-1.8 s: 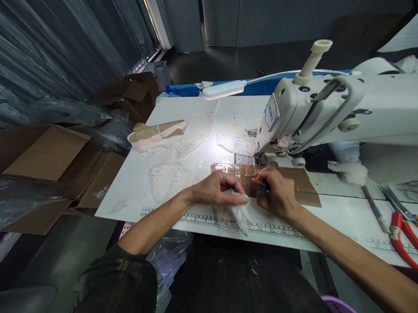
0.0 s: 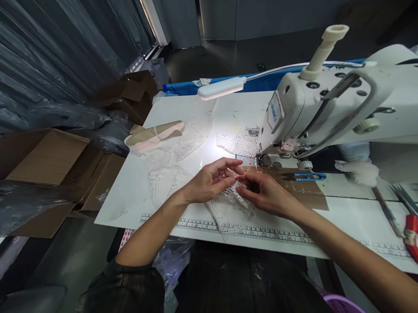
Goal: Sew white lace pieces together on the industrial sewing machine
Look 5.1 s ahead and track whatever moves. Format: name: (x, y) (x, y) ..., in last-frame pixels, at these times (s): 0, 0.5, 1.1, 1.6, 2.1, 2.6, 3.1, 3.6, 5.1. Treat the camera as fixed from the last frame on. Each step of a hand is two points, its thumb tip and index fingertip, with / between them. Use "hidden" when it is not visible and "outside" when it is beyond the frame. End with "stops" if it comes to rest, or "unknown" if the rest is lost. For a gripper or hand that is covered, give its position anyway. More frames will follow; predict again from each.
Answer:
blue thread snips: (305, 177) (305, 177) (305, 177) (305, 177) (305, 177) (305, 177) (305, 177) (279, 176) (249, 179)
white lace cup piece: (230, 206) (220, 184) (221, 184) (221, 184) (220, 186) (219, 187) (218, 191) stops
left hand: (238, 181)/(244, 165) (231, 164)/(230, 149) (233, 165)/(236, 151) (232, 167)/(237, 155) (233, 165)/(233, 155) (234, 171)/(236, 160) (233, 177)/(239, 174) (236, 177)/(242, 167) (235, 178)/(242, 173)
right hand: (238, 190)/(233, 184) (235, 162)/(232, 164) (235, 164)/(235, 168) (234, 165)/(236, 170) (234, 169)/(234, 171) (232, 170)/(236, 174) (273, 182)/(266, 173) (280, 183)/(276, 186) (242, 180)/(238, 180)

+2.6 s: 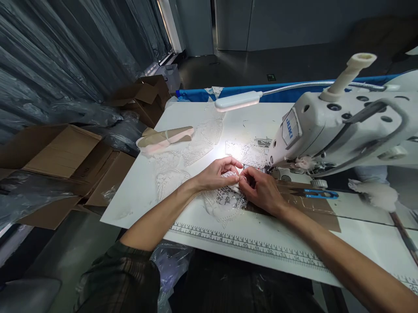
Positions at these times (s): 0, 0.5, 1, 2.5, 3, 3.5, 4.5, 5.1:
blue thread snips: (315, 193) (315, 193) (289, 191) (258, 190) (260, 184) (261, 181) (259, 189) (256, 190)
white lace cup piece: (226, 197) (225, 201) (228, 199) (227, 201) (228, 201) stops
left hand: (243, 182)/(245, 170) (242, 187)/(248, 185) (245, 188)/(251, 178) (244, 189)/(250, 184) (248, 193)/(252, 172) (250, 188)/(251, 172) (250, 193)/(254, 186) (249, 194)/(253, 185)
right hand: (240, 180)/(244, 184) (283, 196)/(275, 186) (290, 198)/(285, 201) (250, 191)/(246, 191) (247, 189)/(244, 185) (248, 182)/(251, 189) (264, 191)/(260, 202) (258, 191)/(260, 205)

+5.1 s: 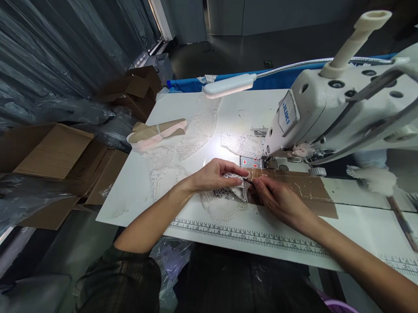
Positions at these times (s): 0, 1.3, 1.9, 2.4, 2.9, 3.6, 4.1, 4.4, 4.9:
blue thread snips: (252, 182) (260, 182) (256, 180) (256, 179) (275, 194) (276, 205) (284, 196) (267, 189) (267, 188)
white lace cup piece: (226, 197) (230, 197) (230, 198) (230, 199) (235, 192) (240, 195) stops
left hand: (245, 186)/(249, 176) (250, 183)/(251, 172) (250, 183)/(252, 172) (250, 184)/(254, 170) (249, 183)/(246, 150) (257, 192)/(244, 191) (255, 190)/(255, 188) stops
right hand: (254, 183)/(257, 196) (249, 180)/(254, 188) (250, 179)/(254, 192) (249, 181)/(252, 191) (258, 192)/(253, 182) (261, 204)/(256, 200) (267, 195)/(261, 193) (268, 193)/(260, 198) (261, 190)/(260, 188)

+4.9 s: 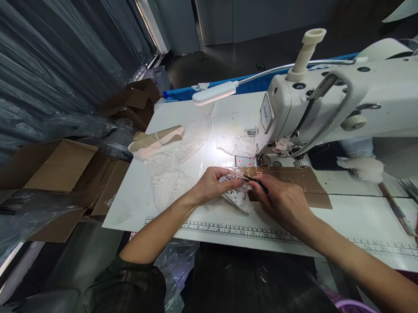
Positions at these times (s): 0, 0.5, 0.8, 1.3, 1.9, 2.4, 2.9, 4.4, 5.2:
blue thread snips: (257, 183) (256, 187) (252, 185) (254, 185) (248, 185) (329, 167) (341, 181) stops
white lace cup piece: (235, 193) (236, 193) (236, 195) (236, 195) (235, 197) (239, 215) (253, 229) (244, 176) (248, 181)
left hand: (247, 185)/(246, 183) (245, 184)/(245, 183) (247, 185)/(247, 184) (248, 187)/(248, 185) (251, 189)/(248, 192) (287, 287)/(289, 229) (257, 218)/(255, 199) (247, 166)/(246, 157) (245, 192)/(244, 193)
right hand: (253, 186)/(254, 185) (251, 190)/(251, 188) (246, 187)/(249, 188) (246, 186)/(248, 188) (239, 185)/(245, 185) (305, 179)/(311, 166) (275, 203)/(267, 189) (274, 176)/(268, 175) (275, 188)/(259, 185)

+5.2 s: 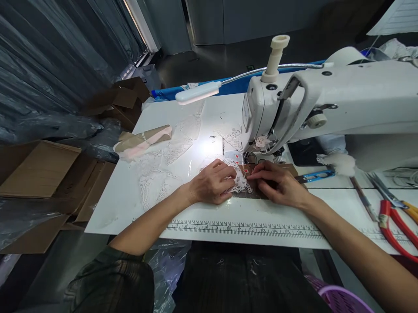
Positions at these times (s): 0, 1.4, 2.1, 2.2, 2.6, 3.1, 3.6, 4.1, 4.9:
white lace cup piece: (234, 179) (229, 180) (234, 184) (232, 184) (224, 184) (224, 184) (231, 174) (228, 173) (228, 173)
left hand: (231, 190)/(231, 190) (245, 201)/(247, 187) (246, 173)/(245, 170) (244, 173)/(243, 168) (233, 173)/(238, 165) (237, 169)/(234, 172) (235, 194)/(236, 182) (236, 186)/(234, 188) (237, 186)/(240, 186)
right hand: (259, 185)/(245, 182) (273, 183)/(266, 185) (259, 187)/(250, 181) (252, 184)/(247, 175) (237, 186)/(236, 174) (234, 183)/(236, 187) (256, 171)/(254, 168) (254, 174)/(243, 166) (257, 191)/(243, 189)

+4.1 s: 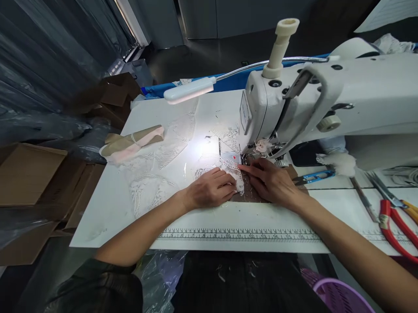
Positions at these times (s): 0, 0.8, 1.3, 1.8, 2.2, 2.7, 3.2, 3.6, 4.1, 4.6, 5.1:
white lace cup piece: (225, 177) (225, 177) (225, 174) (225, 175) (224, 175) (225, 180) (220, 178) (221, 182) (217, 179) stops
small white lace piece: (229, 141) (229, 141) (229, 141) (229, 141) (229, 141) (229, 141) (229, 141) (229, 141) (220, 148) stops
left hand: (235, 191)/(233, 193) (236, 191)/(239, 190) (233, 187)/(237, 188) (234, 187)/(236, 187) (234, 188)/(236, 188) (238, 186)/(241, 176) (230, 159)/(231, 155) (234, 164)/(219, 161) (227, 136)/(222, 137) (225, 136)/(225, 140) (223, 155)/(224, 153)
right hand: (253, 177)/(241, 168) (257, 195)/(241, 193) (255, 185)/(240, 175) (254, 183)/(240, 176) (256, 187)/(238, 178) (253, 191)/(237, 187) stops

